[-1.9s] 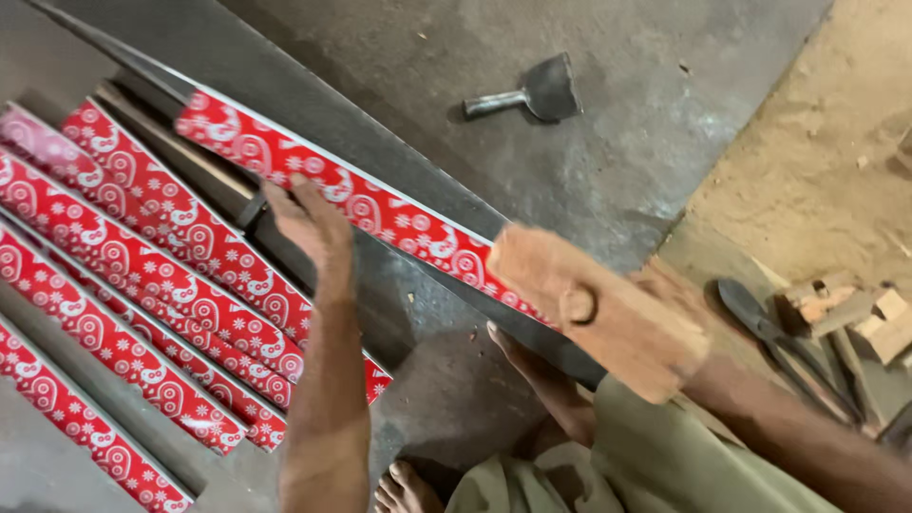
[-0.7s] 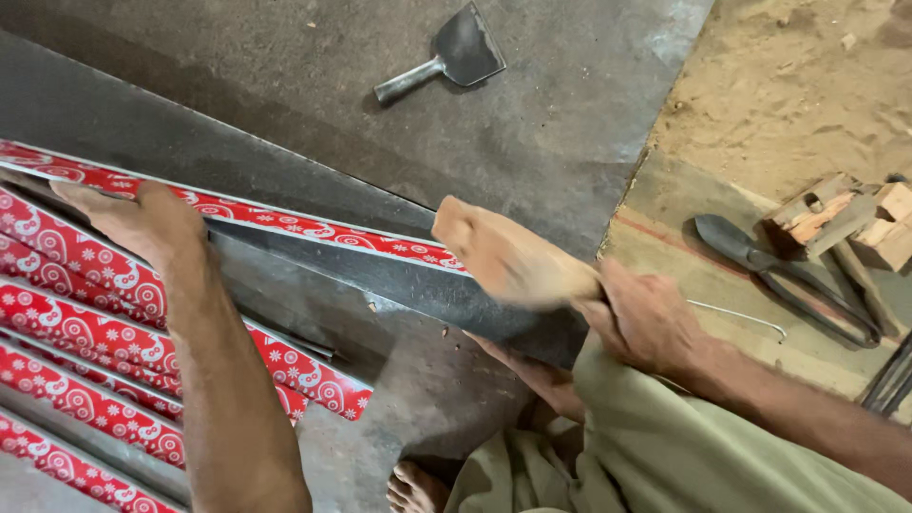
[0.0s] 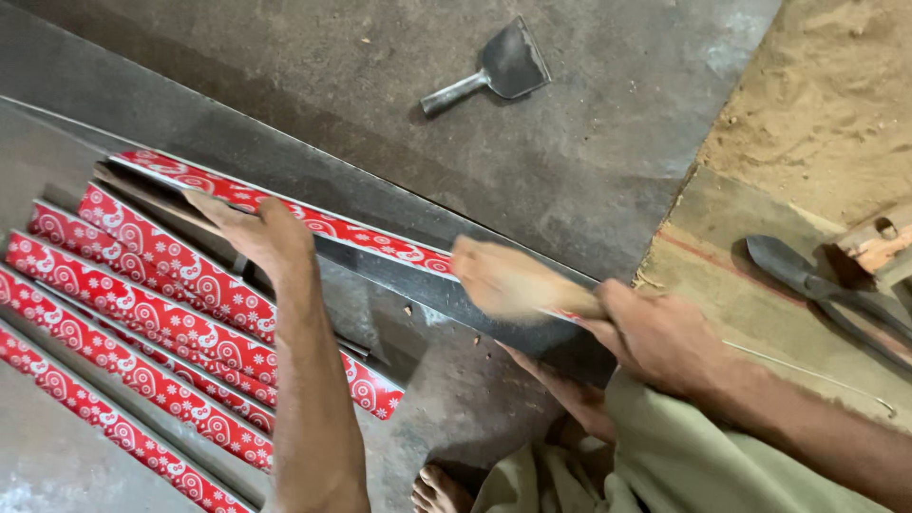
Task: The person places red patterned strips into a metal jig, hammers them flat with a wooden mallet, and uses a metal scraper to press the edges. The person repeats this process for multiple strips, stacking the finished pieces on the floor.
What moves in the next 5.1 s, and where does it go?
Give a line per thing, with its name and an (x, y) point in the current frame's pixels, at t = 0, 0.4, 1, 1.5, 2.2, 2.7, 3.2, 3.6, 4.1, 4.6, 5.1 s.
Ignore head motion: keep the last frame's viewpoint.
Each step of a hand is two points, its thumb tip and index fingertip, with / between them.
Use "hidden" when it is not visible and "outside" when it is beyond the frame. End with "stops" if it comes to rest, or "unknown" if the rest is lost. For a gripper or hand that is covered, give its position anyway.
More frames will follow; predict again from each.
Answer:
wooden mallet: (539, 288) (518, 243) (529, 192) (533, 208) (550, 176) (468, 98) (418, 62) outside outside stops
wide-bladed metal scraper: (493, 73) (493, 73) (493, 73) (493, 73) (493, 73) (493, 73) (493, 73) (493, 73) (493, 73) outside outside
red paisley metal strip: (342, 231) (383, 239) (459, 253) (474, 232) (481, 194) (530, 186) (593, 194) (609, 168) (635, 156) (640, 160) (667, 136)
long thin metal rod: (420, 245) (423, 240) (472, 243) (480, 219) (488, 188) (529, 179) (592, 186) (607, 161) (633, 149) (636, 152) (662, 126)
left hand: (265, 205)/(187, 191) (308, 216)/(235, 199) (362, 209)/(281, 205) (279, 138)/(292, 131) (290, 101)/(309, 94) (305, 80)/(321, 71) (325, 64)/(316, 42) (359, 36)/(353, 23) (387, 46)/(394, 49) (426, 51)/(436, 63) (457, 41)/(468, 64)
right hand: (589, 318)/(611, 302) (583, 291)/(602, 276) (577, 240)/(596, 228) (593, 240)/(595, 219) (616, 203)/(597, 158) (562, 133)/(542, 82) (506, 75)/(484, 31) (554, 21)/outside (595, 28)/outside outside outside

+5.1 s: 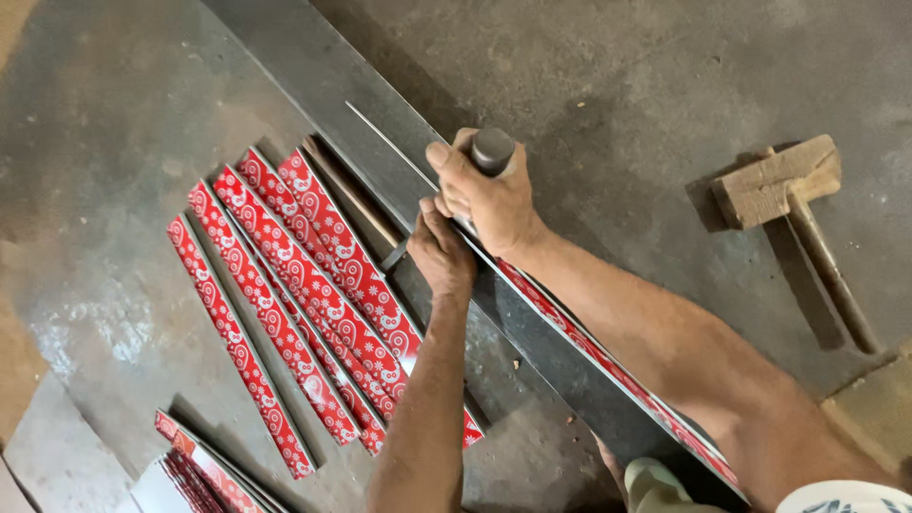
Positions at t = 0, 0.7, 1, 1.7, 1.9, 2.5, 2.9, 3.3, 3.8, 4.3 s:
wide-bladed metal scraper: (484, 178) (522, 197) (560, 215) (606, 256) (617, 274) (604, 259) (599, 261) (571, 257) (575, 284) (569, 284)
red paisley metal strip: (587, 349) (599, 330) (614, 330) (624, 338) (616, 341) (585, 316) (553, 299) (529, 281) (506, 266) (474, 251)
long thin metal rod: (587, 338) (592, 319) (612, 319) (630, 330) (619, 329) (593, 311) (561, 292) (543, 275) (519, 262) (492, 248)
left hand: (426, 199)/(447, 206) (452, 206)/(471, 205) (454, 198)/(474, 195) (447, 181)/(466, 176) (443, 176)/(464, 173) (507, 234)/(466, 202) (470, 203)/(444, 192) (433, 191)/(409, 181) (415, 179)/(390, 166) (463, 234)/(445, 226)
right hand: (436, 144)/(455, 170) (480, 185)/(499, 208) (517, 197)/(540, 220) (561, 235)/(590, 257) (565, 249)/(595, 268) (562, 240)/(585, 263) (547, 230)/(573, 252) (532, 244)/(560, 262) (530, 269)/(555, 284) (527, 273)/(554, 284)

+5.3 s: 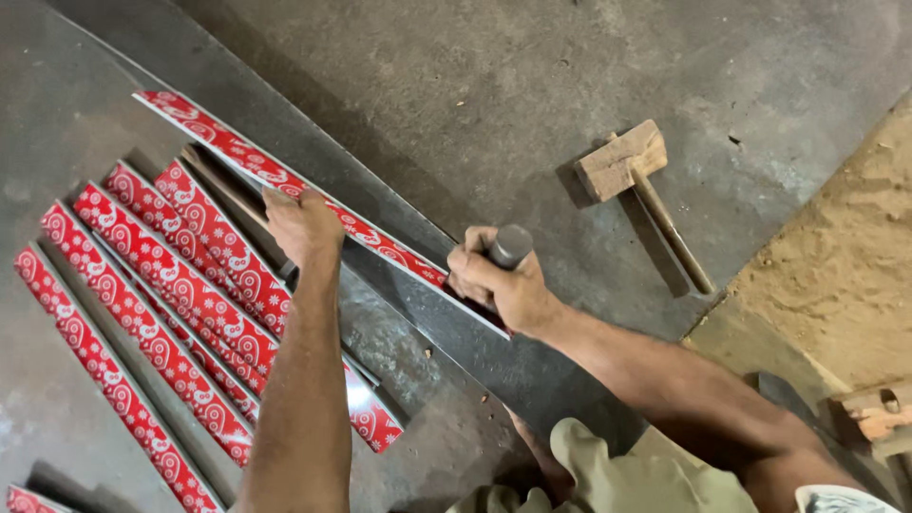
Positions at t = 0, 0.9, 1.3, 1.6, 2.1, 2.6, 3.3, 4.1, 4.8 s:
wooden mallet: (640, 182) (640, 182) (640, 182) (640, 182) (640, 182) (640, 182) (640, 182) (714, 335) (743, 393)
wide-bladed metal scraper: (494, 268) (508, 287) (577, 230) (585, 234) stops
red paisley metal strip: (328, 214) (334, 212) (349, 231) (345, 240) (403, 259) (433, 235) (450, 204) (461, 215) (461, 205)
long thin metal rod: (349, 212) (355, 207) (379, 225) (439, 240) (442, 242) (386, 223) (486, 235) (519, 263) (523, 260)
left hand: (301, 193)/(280, 186) (319, 195)/(276, 190) (380, 232)/(334, 183) (427, 245)/(370, 203) (316, 233)/(251, 202) (450, 255)/(449, 240) (518, 258)/(506, 246) (516, 252)/(507, 246) (521, 247)/(507, 240)
right hand: (460, 258)/(490, 272) (469, 295)/(491, 307) (538, 219)/(562, 232) (504, 265)/(520, 262) (558, 262)/(574, 262) (620, 362)/(618, 332) (534, 280)/(538, 268) (749, 411)/(757, 403) (779, 465)/(784, 463)

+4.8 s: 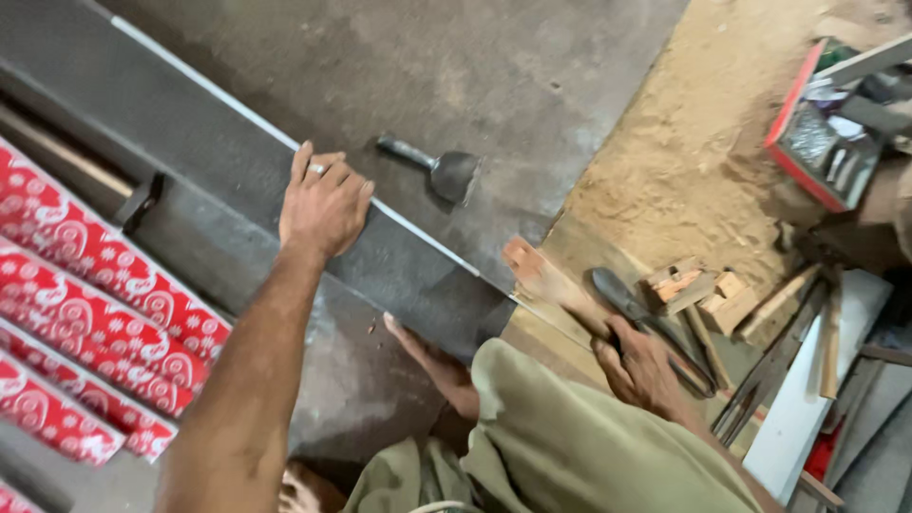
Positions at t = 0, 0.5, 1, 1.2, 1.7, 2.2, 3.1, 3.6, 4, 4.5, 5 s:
wooden mallet: (566, 292) (565, 287) (549, 258) (500, 262) (548, 213) (435, 199) (336, 165) (381, 115) (407, 184) (227, 48) (153, 12)
red paisley metal strip: (302, 148) (303, 156) (301, 152) (298, 156) (312, 166) (302, 163) (319, 176) stops
long thin metal rod: (375, 204) (377, 206) (370, 205) (351, 191) (366, 205) (330, 181) (336, 188) (326, 188) (320, 182) (315, 179) (313, 175)
left hand: (369, 188)/(357, 186) (369, 191)/(359, 190) (369, 192)/(357, 191) (363, 189)/(361, 175) (346, 190)/(346, 152) (387, 214)/(363, 200) (456, 284)/(438, 268) (445, 282)/(437, 275) (361, 199)/(329, 180) (359, 206)/(323, 191) (364, 210)/(326, 187)
right hand: (598, 346)/(603, 347) (577, 322)/(565, 297) (571, 309)/(574, 301) (545, 301)/(555, 294) (519, 254)/(514, 244) (459, 245)/(479, 254) (392, 195)/(415, 188) (408, 175)/(429, 179) (440, 230)/(459, 232) (300, 122)/(332, 128) (218, 76)/(266, 78)

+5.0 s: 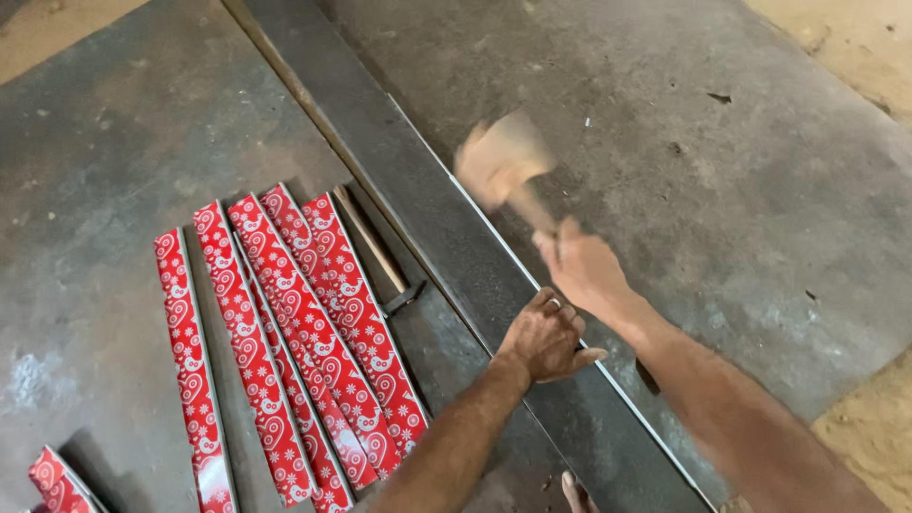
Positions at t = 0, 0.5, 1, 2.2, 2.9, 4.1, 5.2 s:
wooden mallet: (519, 185) (509, 104) (633, 222) (463, 168) (583, 340) hidden hidden
red paisley metal strip: (563, 313) (555, 314) (562, 316) (526, 330) (531, 328) (526, 327) hidden
long thin metal rod: (559, 309) (549, 303) (558, 299) (541, 318) (541, 318) (503, 230) (707, 463)
left hand: (605, 360)/(569, 324) (604, 359)/(565, 332) (606, 359)/(576, 305) (498, 305)/(450, 230) (499, 306)/(471, 251) (489, 419)/(468, 378) unknown
right hand: (538, 230)/(565, 235) (522, 179)/(538, 186) (619, 310)/(642, 318) (495, 218)/(494, 187) (626, 410)/(623, 370) (672, 365)/(662, 344) outside

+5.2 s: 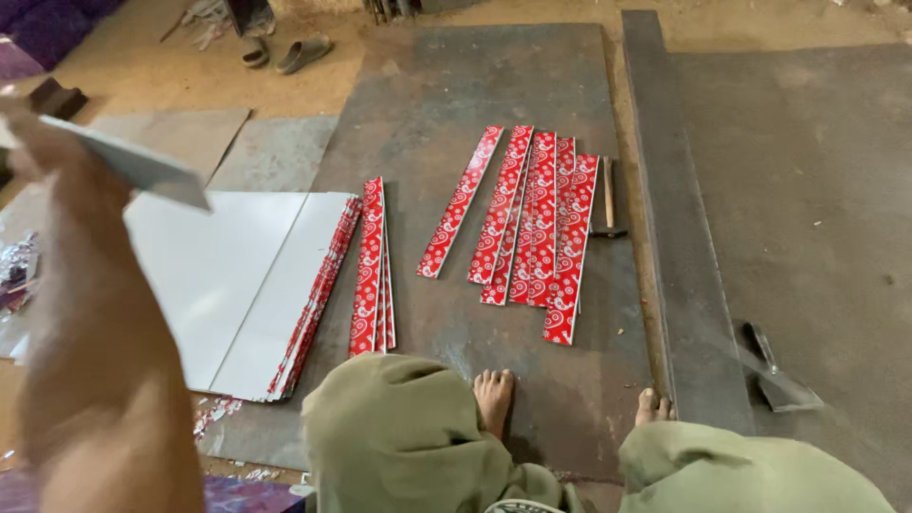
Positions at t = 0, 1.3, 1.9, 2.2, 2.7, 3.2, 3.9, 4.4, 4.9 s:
wooden mallet: hidden hidden hidden hidden outside outside (800, 419) (776, 389) (829, 368)
red paisley metal strip: (107, 157) (401, 221) (401, 221) (401, 221) hidden hidden hidden hidden hidden
long thin metal rod: (798, 399) (709, 281) (727, 286) (717, 238) (683, 257) (680, 306) (679, 297) (678, 290) (678, 287)
red paisley metal strip: (510, 235) (510, 235) (509, 212) (622, 224) (681, 256) stops
left hand: outside/(45, 104) (513, 249)/(504, 235) (517, 219)/(512, 222) (642, 246)/(632, 247) (687, 289)/(704, 283) (696, 332)/(712, 333) (698, 338)/(715, 338) (696, 339)/(711, 340) (690, 288)/(703, 292)
right hand: (700, 438)/(700, 427) (763, 438)/(760, 457) (753, 451)/(750, 462) (746, 382)/(744, 376) (720, 385)/(727, 368) outside (792, 498)/outside (767, 472)/(794, 492) (786, 436)/(813, 444)

